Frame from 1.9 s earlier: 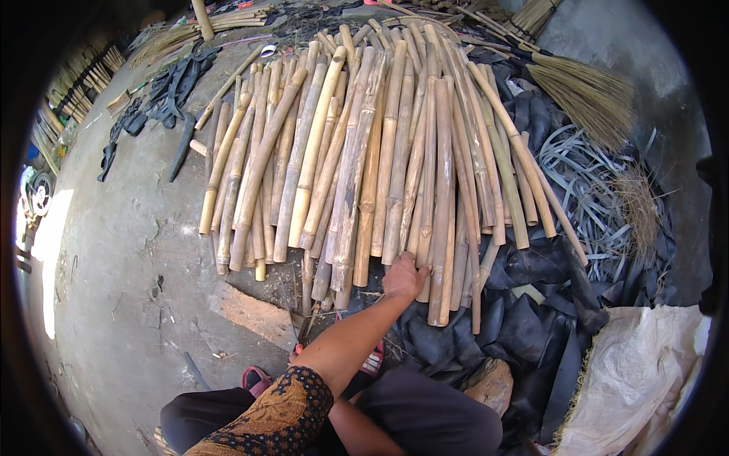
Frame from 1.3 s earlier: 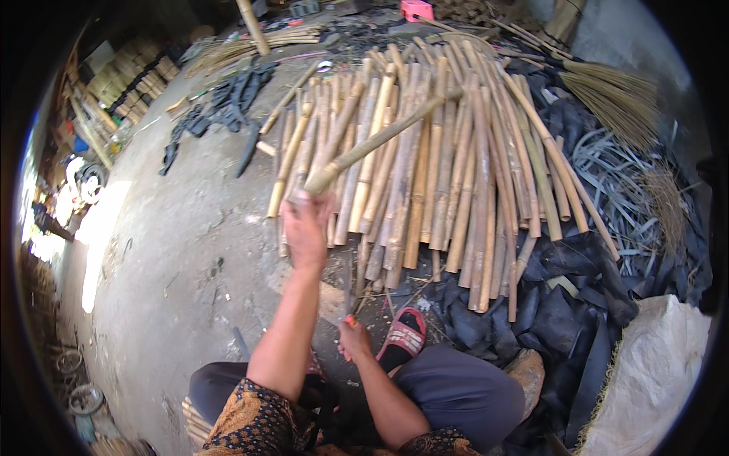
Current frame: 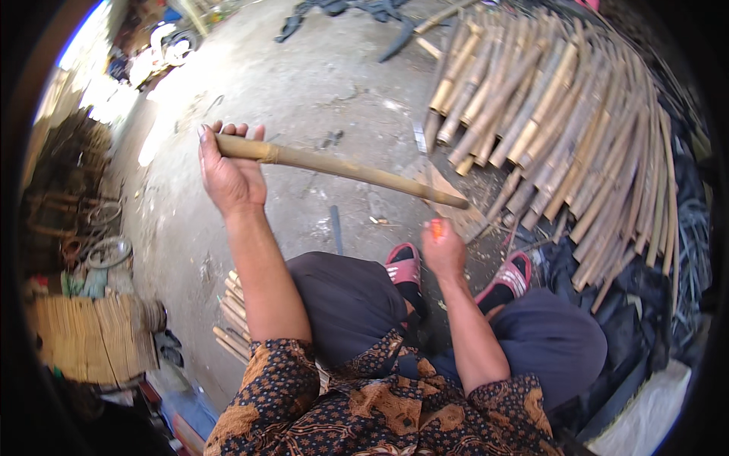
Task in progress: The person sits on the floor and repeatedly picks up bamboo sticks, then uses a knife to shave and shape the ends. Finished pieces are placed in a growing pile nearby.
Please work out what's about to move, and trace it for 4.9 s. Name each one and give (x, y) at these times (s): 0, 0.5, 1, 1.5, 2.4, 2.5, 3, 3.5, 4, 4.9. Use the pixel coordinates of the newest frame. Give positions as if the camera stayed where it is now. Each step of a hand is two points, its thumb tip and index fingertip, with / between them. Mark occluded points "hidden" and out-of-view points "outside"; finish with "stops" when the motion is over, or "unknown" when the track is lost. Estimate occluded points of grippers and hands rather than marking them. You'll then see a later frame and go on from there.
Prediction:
machete knife with orange handle: (428, 182) (409, 188) (450, 202) (430, 193) (447, 201) (439, 205) (440, 213) (449, 199) (327, 149) (365, 160)
slim greenish bamboo stick: (342, 169) (344, 172) (338, 174) (326, 178) (330, 181) (331, 181) (332, 183) (319, 162) (383, 167) (397, 174)
left hand: (197, 131)/(215, 125) (205, 135)/(220, 133) (194, 153)/(216, 146) (189, 163)/(217, 152) (162, 193)/(199, 159) (162, 188)/(200, 156) (169, 168)/(200, 153) (160, 176)/(192, 164) (265, 145)/(310, 152) (274, 163)/(322, 165)
right hand: (427, 226)/(434, 228) (427, 236)/(434, 235) (441, 235)/(449, 239) (440, 239)/(447, 239) (441, 235)/(447, 239) (442, 238)/(449, 242) (444, 241)/(449, 247) (449, 239)/(454, 246) (367, 236)/(381, 232) (397, 233)/(403, 235)

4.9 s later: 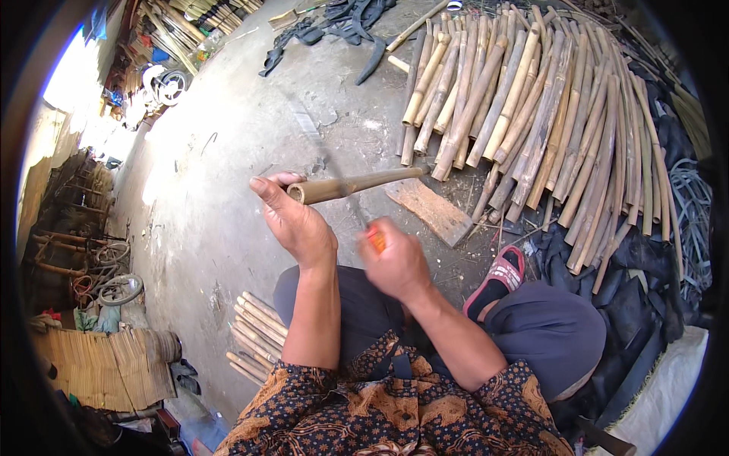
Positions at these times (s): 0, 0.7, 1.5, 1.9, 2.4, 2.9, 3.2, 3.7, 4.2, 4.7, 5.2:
machete knife with orange handle: (336, 177) (309, 161) (356, 163) (339, 159) (344, 161) (376, 168) (421, 190) (432, 221) (437, 215) (434, 227) (427, 224)
slim greenish bamboo stick: (355, 184) (359, 178) (367, 177) (364, 181) (362, 180) (362, 180) (360, 166) (260, 230) (264, 376) hidden hidden
left hand: (252, 186)/(293, 184) (246, 180)/(288, 183) (260, 178)/(296, 186) (254, 180)/(293, 186) (251, 172)/(291, 183) (248, 175)/(281, 164) (273, 158)/(287, 154) (190, 294)/(206, 300) (307, 419)/(310, 409) (270, 313)/(275, 315) (429, 155)/(419, 156)
right hand: (372, 238)/(380, 240) (360, 225)/(371, 223) (375, 224)/(386, 227) (370, 228)/(379, 226) (373, 226)/(384, 226) (383, 225)/(393, 227) (422, 224)/(430, 227) (438, 254)/(442, 263) (445, 246)/(451, 257) (437, 263)/(441, 268) (430, 264)/(435, 269)

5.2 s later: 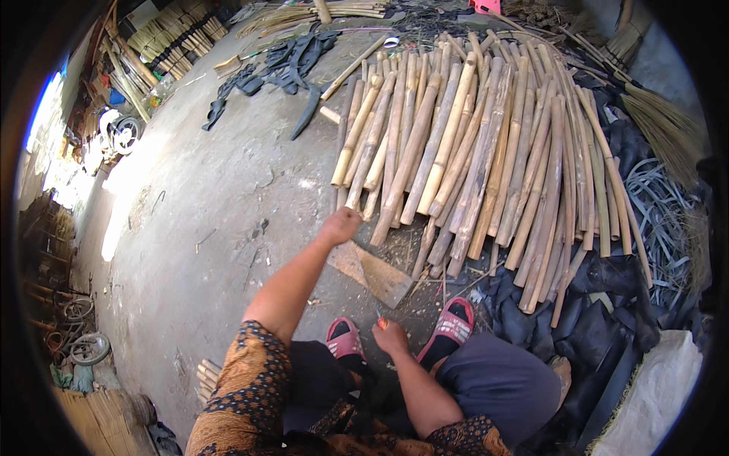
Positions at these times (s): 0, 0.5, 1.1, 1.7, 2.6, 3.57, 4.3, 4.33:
machete knife with orange handle: (368, 285) (370, 299) (366, 295) (366, 291) (384, 280) (381, 286) (385, 282) (386, 284)
tan bamboo stick with grey band: (393, 137) (393, 137) (391, 141) (394, 141) (255, 237) (255, 239) (259, 226) (259, 224)
left hand: (361, 217)/(352, 218) (400, 205)/(394, 201) (396, 221)/(387, 223) (382, 212)/(387, 223) (260, 214)/(265, 220) (259, 229)/(259, 229) (273, 226)/(259, 217) (274, 225)/(260, 217)
right hand: (375, 326)/(382, 328) (373, 325)/(380, 329) (370, 325)/(376, 329) (370, 324)/(376, 329) (385, 308)/(392, 309) (380, 316)/(385, 317) (381, 318)/(383, 326) (382, 316)/(385, 323)

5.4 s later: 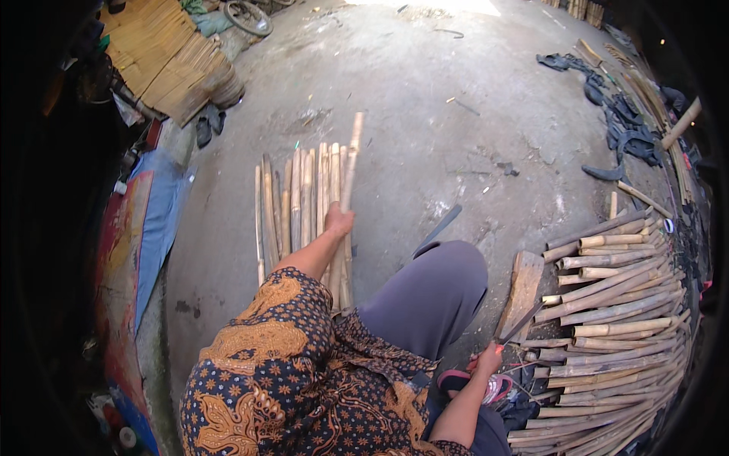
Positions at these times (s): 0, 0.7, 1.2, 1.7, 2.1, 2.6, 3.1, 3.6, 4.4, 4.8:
machete knife with orange handle: (518, 325) (504, 324) (502, 315) (504, 305) (484, 325) (530, 327) (564, 303) (577, 250) (562, 224) (580, 244)
brown bamboo stick: (596, 422) (596, 422) (596, 422) (592, 414) (611, 390) (618, 284) (578, 246) (596, 272) (606, 288) (607, 292)
left hand: (351, 212)/(342, 205) (382, 192)/(374, 186) (554, 379)/(550, 369) (505, 436)/(507, 420) (562, 381)/(559, 373) (513, 224)/(513, 210) (543, 168)/(541, 158) (603, 217)/(593, 208) (578, 195)/(573, 226) (596, 214)/(588, 238)
right hand: (493, 342)/(486, 347) (479, 334)/(474, 339) (481, 325)/(478, 326) (477, 318)/(474, 321) (484, 322)/(480, 323) (506, 327)/(499, 327) (530, 317)/(525, 322) (539, 292)/(538, 296) (532, 283)/(530, 287) (544, 292)/(543, 299)

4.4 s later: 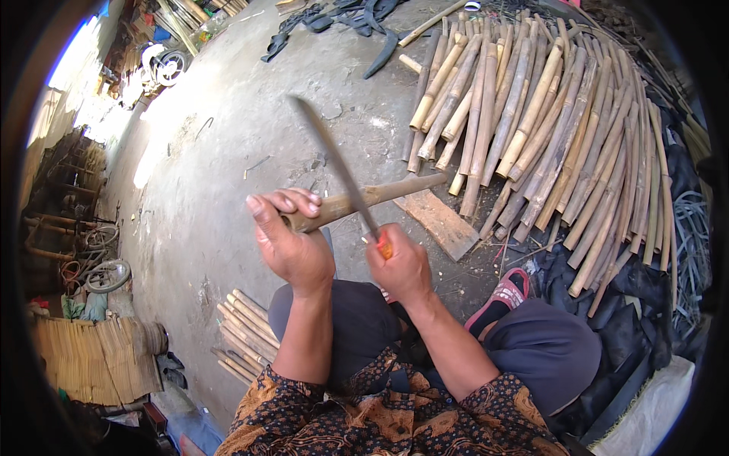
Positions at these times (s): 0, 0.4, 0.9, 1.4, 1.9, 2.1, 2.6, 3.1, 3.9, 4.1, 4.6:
machete knife with orange handle: (342, 171) (366, 163) (377, 158) (359, 155) (440, 196) (335, 161) (364, 167) (375, 173) (371, 184) (376, 189) (400, 181)
brown bamboo stick: (367, 197) (379, 192) (397, 196) (403, 197) (404, 195) (397, 198) (379, 202) (379, 211) (377, 208) stops
left hand: (247, 203)/(287, 210) (265, 192)/(302, 199) (276, 188)/(315, 201) (285, 179)/(332, 185) (267, 181)/(318, 184) (247, 199)/(302, 192) (251, 199)/(292, 201) (251, 204)/(292, 205) (242, 211)/(278, 211) (239, 213)/(278, 215) (227, 226)/(280, 219)
right hand: (382, 234)/(390, 234) (390, 232)/(404, 232) (397, 239)/(409, 234) (404, 233)/(417, 232) (425, 234)/(435, 235) (393, 243)/(404, 241) (383, 240)/(396, 240) (393, 236)/(404, 239) (395, 239)/(401, 238) (394, 240)/(402, 240) (396, 233)/(405, 238)

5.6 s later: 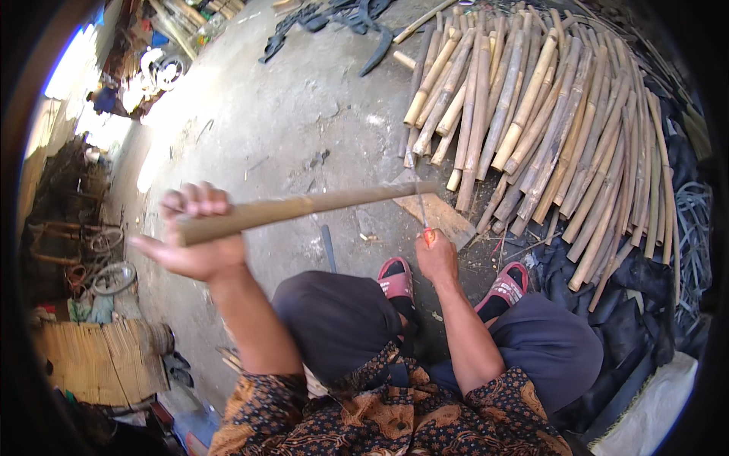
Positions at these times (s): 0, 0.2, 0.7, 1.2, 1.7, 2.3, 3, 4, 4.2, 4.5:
machete knife with orange handle: (419, 199) (426, 207) (440, 222) (441, 223) (440, 230) (429, 235) hidden (465, 246) (467, 229) (453, 221)
brown bamboo stick: (308, 205) (254, 221) (282, 187) (280, 318) (296, 334) hidden hidden hidden hidden hidden
yellowish bamboo stick: hidden hidden hidden hidden hidden (598, 192) (601, 183) (464, 135) (376, 138) (354, 156)
left hand: (134, 239)/(178, 213) (93, 241)/(137, 205) (315, 197)/(310, 191) (276, 313)/(267, 317) (285, 349)/(275, 354) (467, 190)/(459, 183) (575, 245)/(561, 237) (483, 146)/(465, 136) (410, 139)/(395, 134) (315, 114)/(307, 107)
right hand: (419, 235)/(427, 240) (428, 246)/(436, 249) (448, 261)/(454, 267) (452, 258)/(457, 269) (448, 262)/(451, 271) (429, 272)/(434, 272) (411, 267)/(411, 268) (455, 262)/(460, 266) (463, 257)/(467, 259) (448, 242)/(454, 243)

